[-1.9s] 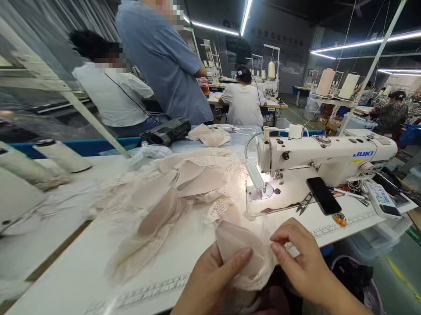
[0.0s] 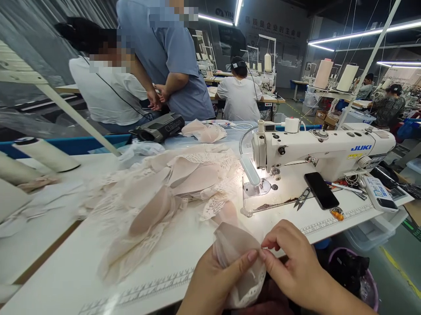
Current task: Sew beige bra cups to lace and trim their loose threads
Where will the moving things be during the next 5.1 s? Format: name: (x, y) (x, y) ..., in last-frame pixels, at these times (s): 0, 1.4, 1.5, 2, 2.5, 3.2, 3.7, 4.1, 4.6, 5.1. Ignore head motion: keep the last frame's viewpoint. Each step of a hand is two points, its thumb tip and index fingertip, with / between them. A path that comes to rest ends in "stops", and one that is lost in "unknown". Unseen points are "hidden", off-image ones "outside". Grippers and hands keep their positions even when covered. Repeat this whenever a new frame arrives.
beige bra cup with lace: (239, 261) (241, 277) (238, 276) (232, 274) (249, 279) (224, 290) (245, 281) outside (248, 277) (259, 264)
left hand: (261, 246)/(254, 241) (261, 248)/(257, 255) (253, 243)/(248, 245) (237, 230)/(233, 236) (255, 248)/(249, 258) (238, 246)/(234, 255) (242, 290)/(255, 268) outside/(219, 311) unknown
right hand: (265, 251)/(265, 258) (261, 286)/(273, 284) (260, 288)/(272, 283) (265, 304)/(272, 292) (249, 262)/(254, 254) (283, 215)/(293, 221) (250, 280)/(255, 256) outside/(258, 301) (250, 306)/(265, 284) (275, 274)/(279, 233)

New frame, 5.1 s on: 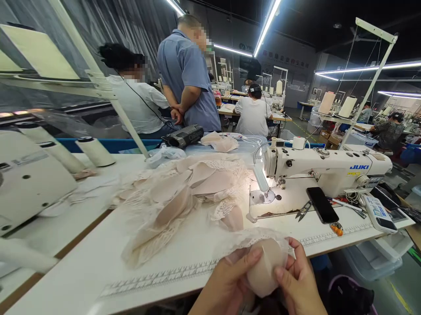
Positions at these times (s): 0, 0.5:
left hand: (266, 243)/(273, 243) (261, 228)/(265, 231)
right hand: (277, 274)/(281, 241) (278, 256)/(293, 225)

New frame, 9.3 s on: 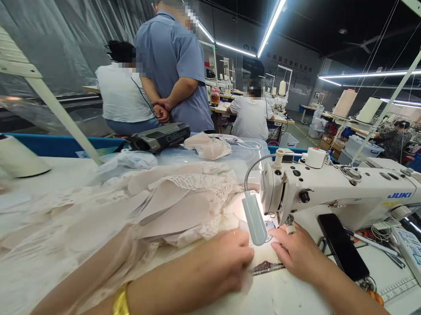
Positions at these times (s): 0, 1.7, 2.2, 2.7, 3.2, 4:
beige bra cup with lace: hidden (201, 212) (204, 203) (214, 249) (190, 295) outside
black thread snips: (322, 246) (322, 246) (322, 246) (322, 246) (302, 253) (238, 301)

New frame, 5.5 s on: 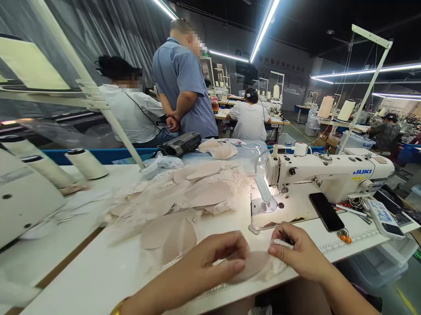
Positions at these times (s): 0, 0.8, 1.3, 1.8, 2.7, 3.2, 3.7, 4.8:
beige bra cup with lace: (251, 265) (270, 300) (258, 310) (261, 304) (257, 309) (253, 306) (252, 307) (257, 313)
black thread snips: (284, 239) (282, 263) (279, 277) (286, 269) (288, 275) (270, 271) (269, 269) (286, 277)
left hand: (247, 258)/(249, 262) (264, 278)/(256, 265) (264, 275)/(249, 274) (256, 277)/(259, 289) (254, 275)/(257, 289) (256, 274)/(256, 285) (257, 275)/(257, 286) (256, 280)/(260, 290)
right hand: (263, 251)/(271, 252) (258, 263)/(262, 274) (254, 294)/(262, 276) (263, 281)/(265, 276) (268, 283)/(274, 288) (274, 279)/(267, 270) (272, 276)/(265, 266) (267, 277)/(273, 290)

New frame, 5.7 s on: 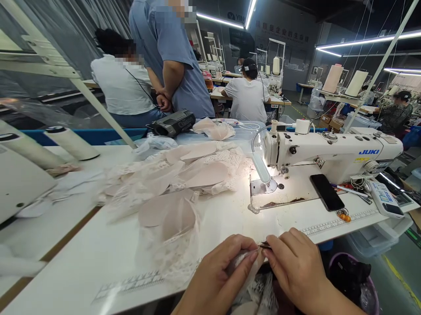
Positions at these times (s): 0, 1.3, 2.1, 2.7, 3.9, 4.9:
beige bra cup with lace: (251, 273) (252, 274) (254, 271) (251, 269) (252, 274) (258, 280)
black thread snips: (267, 246) (265, 246) (283, 246) (271, 244) (300, 229) (290, 243)
left hand: (254, 252)/(258, 257) (253, 251)/(257, 261) (251, 245)/(253, 250) (253, 250)/(255, 257) (250, 249)/(255, 239) (255, 242)/(256, 248)
right hand: (269, 249)/(264, 244) (272, 248)/(264, 244) (264, 245)/(273, 260) (272, 248)/(265, 246) (282, 228)/(275, 236) (275, 237)/(275, 256)

